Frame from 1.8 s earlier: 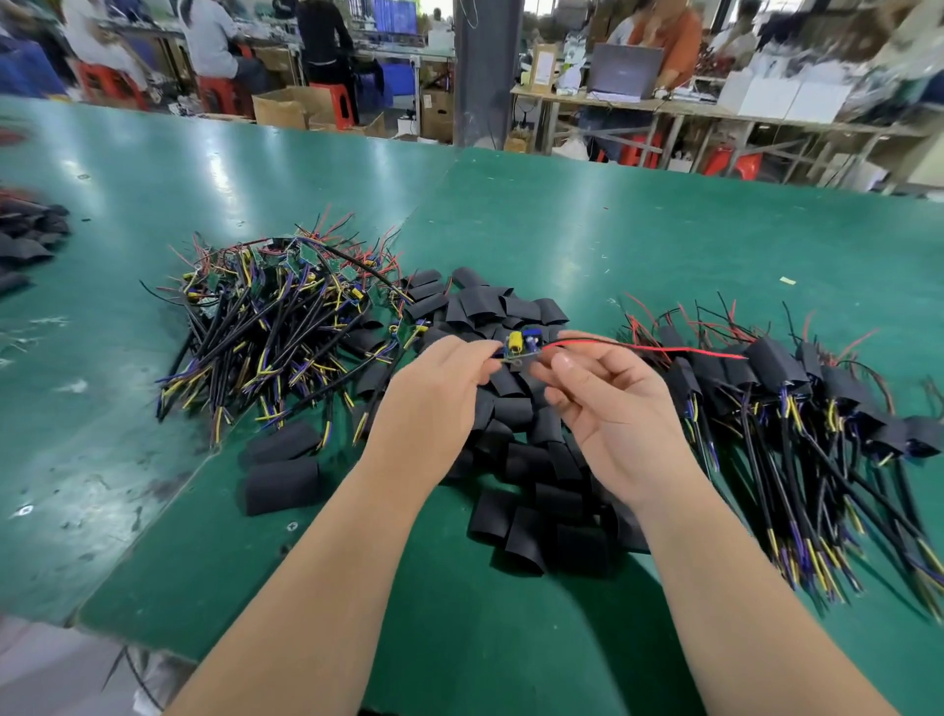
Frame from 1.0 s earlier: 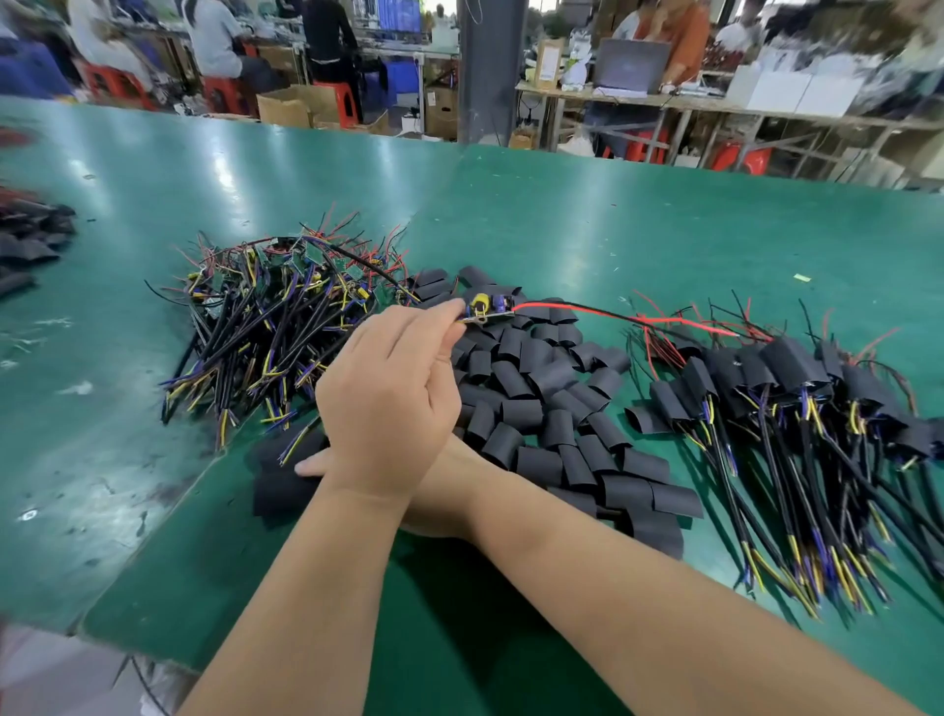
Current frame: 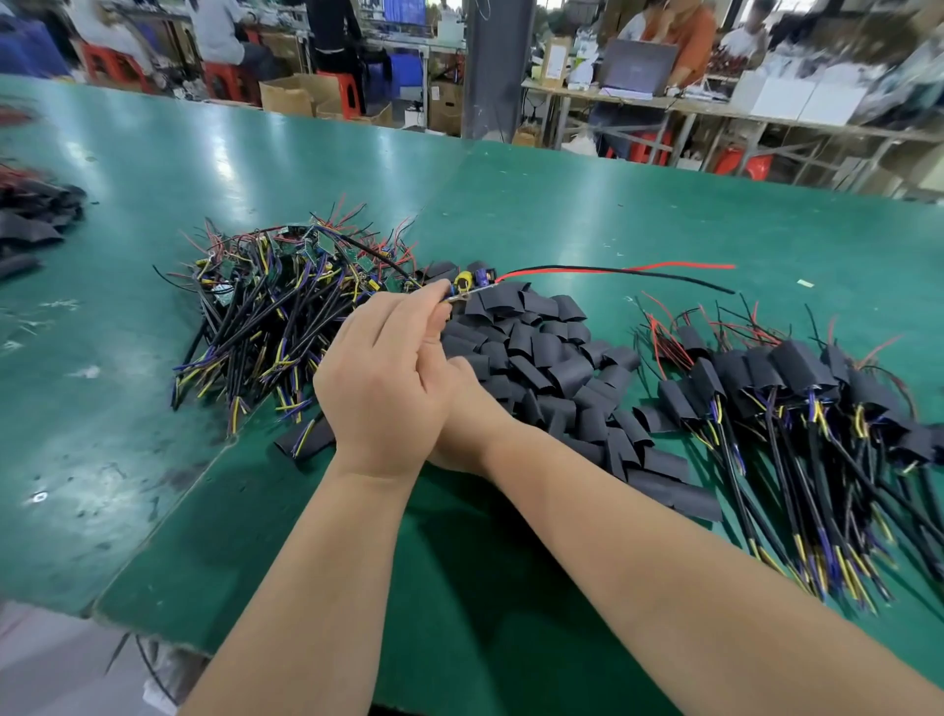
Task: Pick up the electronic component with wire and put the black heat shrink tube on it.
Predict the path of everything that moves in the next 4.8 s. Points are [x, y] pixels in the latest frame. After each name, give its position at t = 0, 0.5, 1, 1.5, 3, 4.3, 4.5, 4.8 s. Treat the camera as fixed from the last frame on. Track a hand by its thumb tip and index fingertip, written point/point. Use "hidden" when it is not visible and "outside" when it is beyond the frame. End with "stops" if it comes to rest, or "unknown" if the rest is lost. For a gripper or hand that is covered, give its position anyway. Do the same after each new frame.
small circuit board with wires: [472, 281] [473, 297] [534, 349] [509, 348] [479, 316] [651, 322] [806, 252] [755, 346]
black heat shrink tube: hidden [558, 346] [596, 413] [615, 388] [696, 333] [661, 321] [806, 240] [753, 337]
left hand: [417, 290]/[430, 278] [437, 308]/[443, 298] [497, 344]/[506, 334] [478, 345]/[490, 344] [445, 316]/[462, 307] [505, 330]/[497, 337] [437, 316]/[452, 334] [398, 375]/[379, 339]
right hand: [393, 403]/[379, 380] [521, 368]/[539, 318] [582, 343]/[581, 358] [594, 368]/[612, 346] [714, 330]/[688, 307] [658, 326]/[656, 328] [819, 251]/[794, 254] [755, 354]/[753, 331]

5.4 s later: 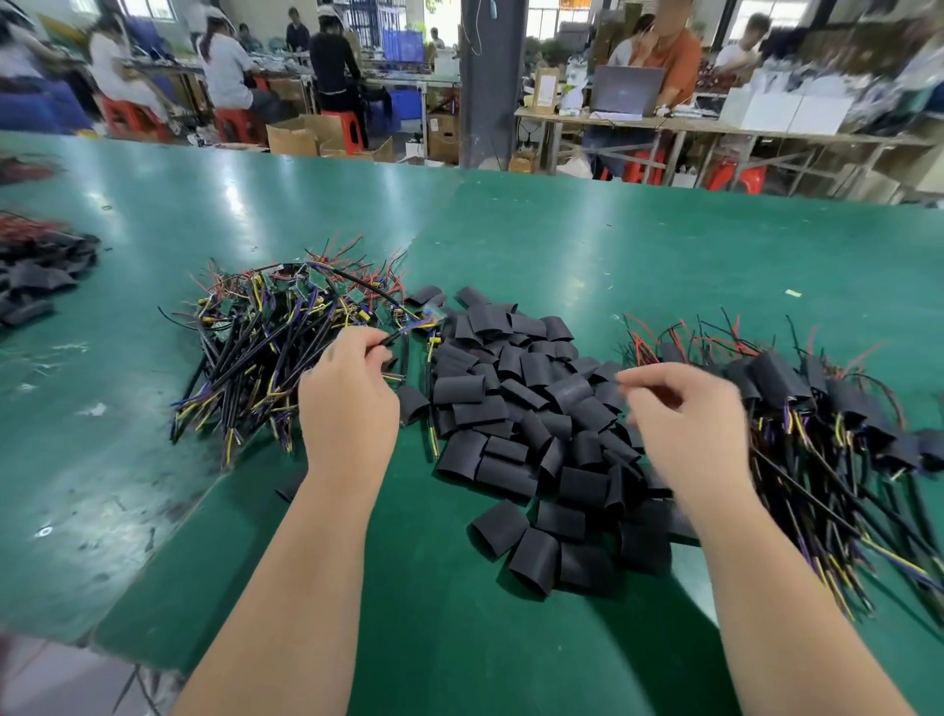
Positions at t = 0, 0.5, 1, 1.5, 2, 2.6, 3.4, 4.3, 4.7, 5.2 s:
small circuit board with wires: [425, 319] [541, 387] [511, 388] [497, 377] [478, 361] [468, 351] [483, 367] [499, 388] [515, 392] [517, 392]
black heat shrink tube: hidden hidden hidden hidden hidden hidden [661, 347] [676, 363] [597, 360] [557, 384]
left hand: [370, 351]/[379, 341] [485, 393]/[490, 387] [481, 387]/[482, 393] [464, 377]/[466, 391] [447, 364]/[450, 369] [432, 359]/[440, 358] [450, 371]/[455, 371] [464, 382]/[467, 386] [480, 386]/[484, 395] [482, 387]/[488, 401]
right hand: [633, 396]/[613, 385] [555, 377]/[550, 374] [592, 401]/[587, 392] [623, 510]/[618, 485] [610, 436]/[562, 402] [455, 453]/[474, 448] [691, 334]/[651, 331] [696, 338]/[671, 353] [598, 358]/[602, 338] [549, 382]/[556, 370]

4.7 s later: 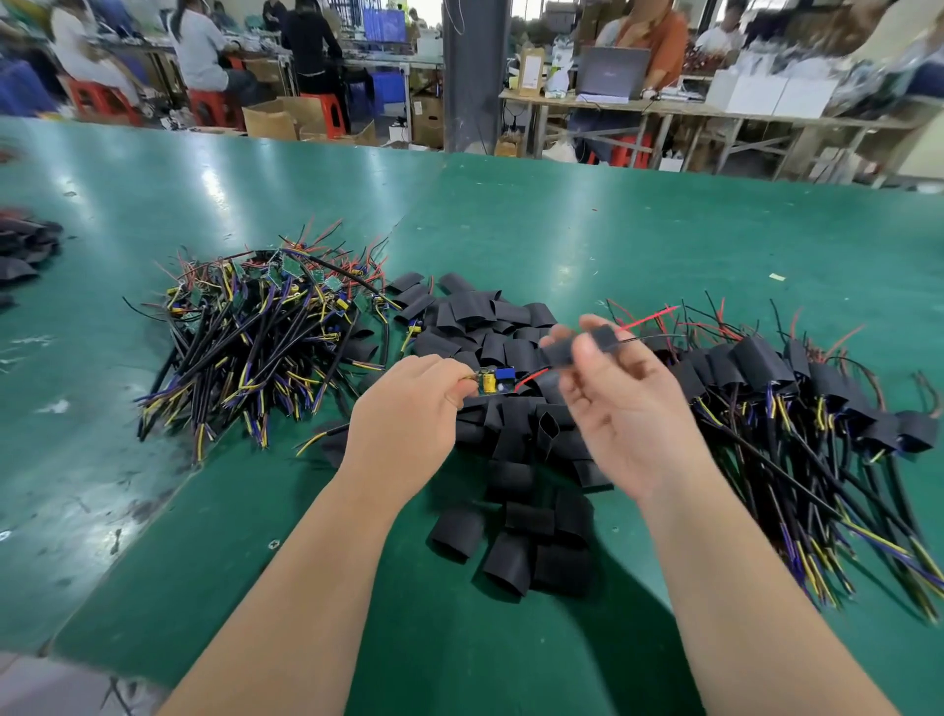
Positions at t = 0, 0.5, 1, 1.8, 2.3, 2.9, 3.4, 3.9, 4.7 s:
small circuit board with wires: [497, 381] [498, 381] [513, 374] [731, 286] [715, 355] hidden hidden hidden hidden
black heat shrink tube: [580, 347] [539, 372] [542, 369] [736, 284] [715, 349] hidden hidden hidden hidden
small circuit board with wires: hidden hidden hidden hidden hidden hidden [414, 246] [568, 313] [501, 381]
left hand: [460, 376]/[466, 384] [462, 377]/[469, 391] [490, 374]/[500, 347] [423, 338]/[436, 320] [383, 392]/[365, 366] [401, 384]/[369, 393] [319, 349]/[317, 360] [378, 358]/[400, 369] [472, 379]/[479, 363]
right hand: [580, 345]/[585, 325] [530, 371]/[538, 358] [539, 359]/[541, 368] [747, 275]/[730, 285] [731, 372]/[716, 342] [650, 364]/[640, 352] [622, 364]/[607, 355] [612, 314]/[582, 322] [511, 389]/[515, 371]

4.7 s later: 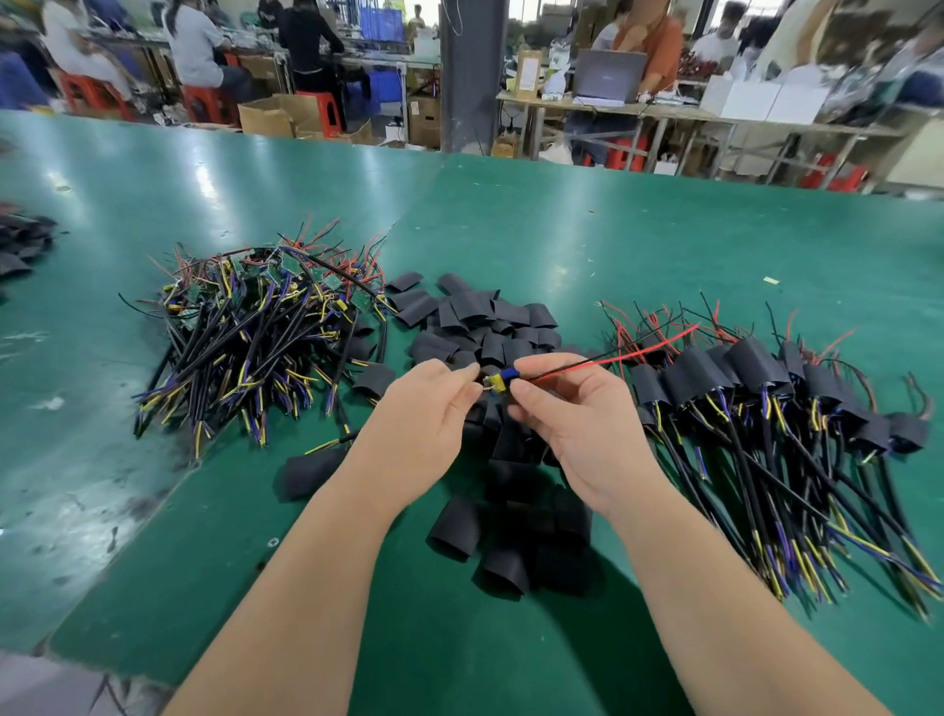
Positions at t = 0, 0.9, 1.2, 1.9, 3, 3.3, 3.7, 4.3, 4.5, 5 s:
small circuit board with wires: [501, 381] [465, 360] [467, 361] [463, 356] [459, 354] [484, 363] [511, 372] stops
black heat shrink tube: hidden hidden hidden [552, 358] [679, 335] [596, 349] [564, 360] [538, 379] stops
left hand: [473, 378]/[479, 362] [427, 357]/[438, 370] [428, 356]/[438, 368] [421, 358]/[430, 365] [411, 356]/[424, 355] [440, 365]/[451, 366] [477, 373]/[489, 372] [487, 378]/[498, 382] [492, 375]/[504, 371] [479, 379]/[489, 383]
right hand: [511, 389]/[516, 370] [642, 419]/[652, 412] [612, 431]/[612, 425] [552, 364]/[560, 366] [723, 314]/[662, 318] [605, 344]/[600, 335] [560, 364]/[562, 345] [530, 386]/[532, 367] [549, 360]/[522, 356] [547, 357]/[522, 359]

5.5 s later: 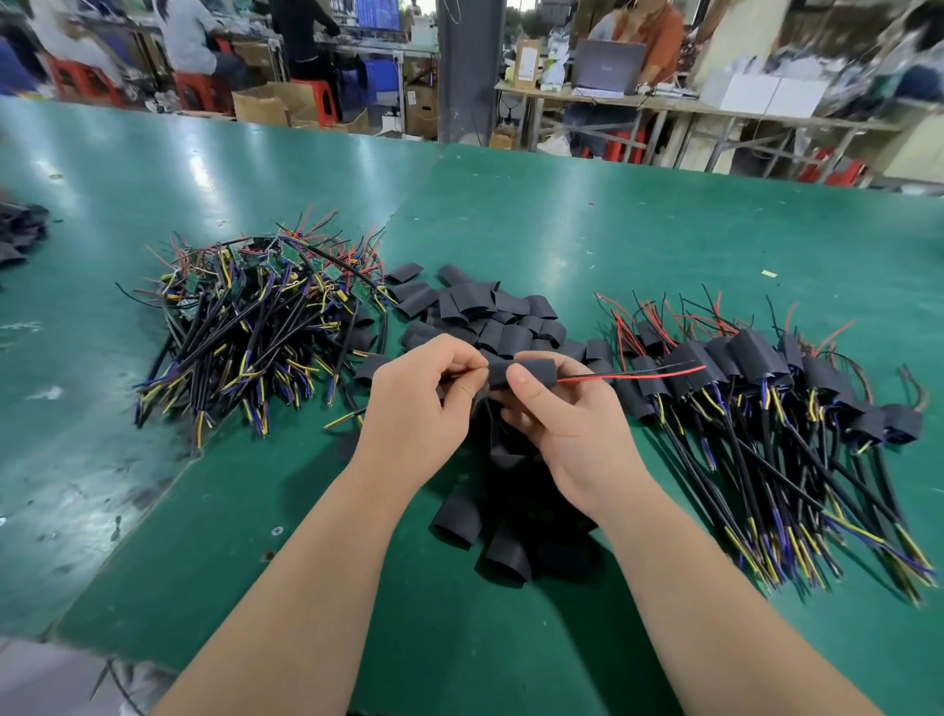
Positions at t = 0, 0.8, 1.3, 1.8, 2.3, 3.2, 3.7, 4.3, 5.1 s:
small circuit board with wires: hidden hidden [422, 238] [577, 338] [507, 366] [487, 355] [492, 354] [493, 357] [502, 368]
black heat shrink tube: hidden hidden hidden hidden hidden [538, 312] [647, 343] [669, 334] [556, 360]
left hand: [475, 371]/[482, 368] [386, 360]/[364, 367] [411, 321]/[434, 326] [393, 329]/[400, 372] [472, 374]/[484, 347] [449, 346]/[455, 358] [435, 346]/[450, 346] [437, 351]/[452, 350] [463, 358]/[476, 368]
right hand: [508, 374]/[516, 359] [720, 353]/[697, 341] [558, 354]/[547, 349] [577, 320]/[547, 324] [507, 384]/[509, 346] [515, 327]/[531, 302] [671, 333]/[645, 339] [690, 325]/[630, 331] [558, 369]/[558, 344]

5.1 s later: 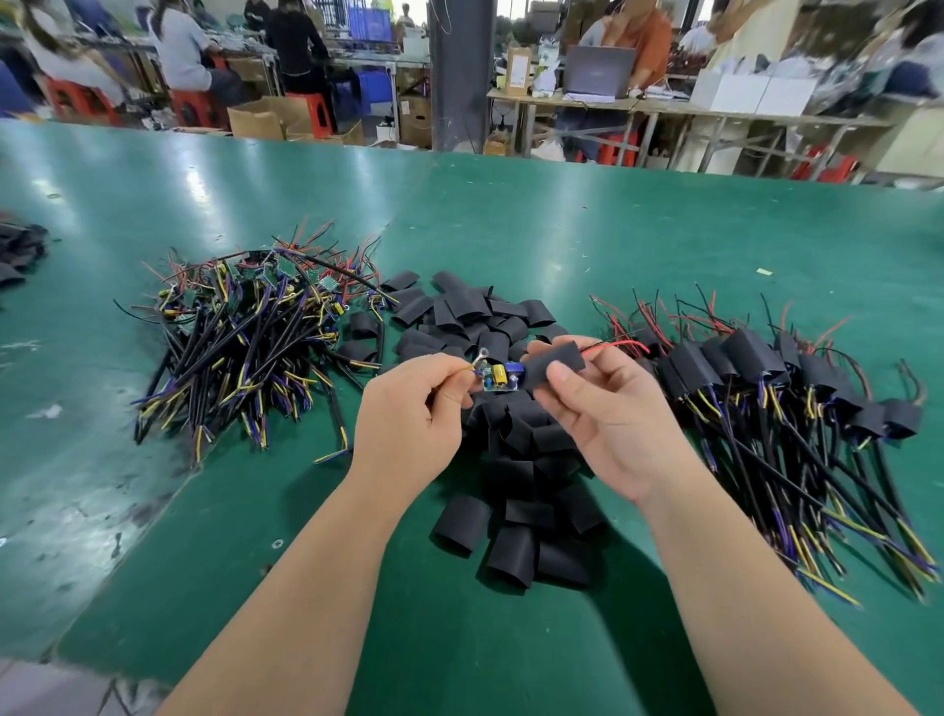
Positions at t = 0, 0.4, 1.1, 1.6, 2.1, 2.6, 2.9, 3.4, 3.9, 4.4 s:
small circuit board with wires: [499, 375] [500, 366] [511, 378] [512, 374] [601, 322] [667, 347] hidden hidden hidden hidden
black heat shrink tube: [552, 365] [555, 357] [532, 374] [540, 369] [610, 321] [667, 340] hidden hidden hidden hidden
left hand: [460, 366]/[473, 375] [464, 368]/[479, 378] [473, 378]/[483, 391] [479, 377]/[488, 372] [434, 339]/[445, 352] [367, 391]/[360, 373] [389, 382]/[370, 387] [351, 382]/[361, 382] [363, 368]/[362, 327] [320, 312]/[340, 314]
right hand: [555, 374]/[554, 349] [562, 366]/[562, 341] [536, 377]/[540, 360] [543, 363]/[547, 363] [595, 329]/[603, 336] [676, 340]/[679, 328] [634, 389]/[634, 373] [622, 377]/[617, 362] [616, 375]/[606, 361] [598, 375]/[586, 368]

